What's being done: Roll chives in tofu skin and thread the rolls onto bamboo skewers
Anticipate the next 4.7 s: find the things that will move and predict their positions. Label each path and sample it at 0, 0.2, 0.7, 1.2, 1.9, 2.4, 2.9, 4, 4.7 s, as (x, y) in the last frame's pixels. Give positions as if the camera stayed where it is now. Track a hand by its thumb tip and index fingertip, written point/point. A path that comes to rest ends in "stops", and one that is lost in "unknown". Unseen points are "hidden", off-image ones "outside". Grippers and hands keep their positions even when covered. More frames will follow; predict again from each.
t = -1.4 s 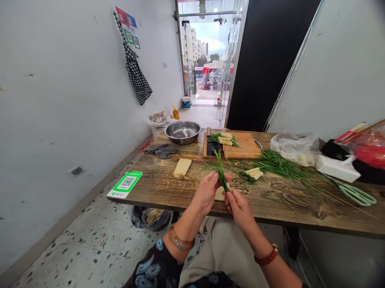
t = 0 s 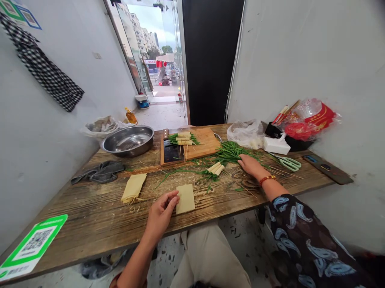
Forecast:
small bunch of green chives: (235, 157) (234, 156) (242, 144) (218, 148) (171, 196) (168, 197) (182, 200) hidden hidden
square tofu skin sheet: (185, 198) (185, 198) (185, 198) (185, 198) (185, 198) (185, 198) (182, 207) (189, 205) hidden
left hand: (178, 198)/(178, 193) (178, 198)/(178, 193) (178, 198)/(178, 193) (189, 196)/(192, 190) (170, 195)/(178, 191) (166, 193)/(174, 188) (179, 203)/(183, 208) (183, 208)/(189, 198) (187, 211)/(182, 215)
right hand: (239, 161)/(239, 160) (239, 161)/(239, 161) (246, 153)/(246, 157) (216, 164)/(215, 169) (181, 217)/(174, 212) (182, 215)/(183, 223) (187, 211)/(186, 210) (186, 204)/(188, 204) (184, 215)/(171, 205)

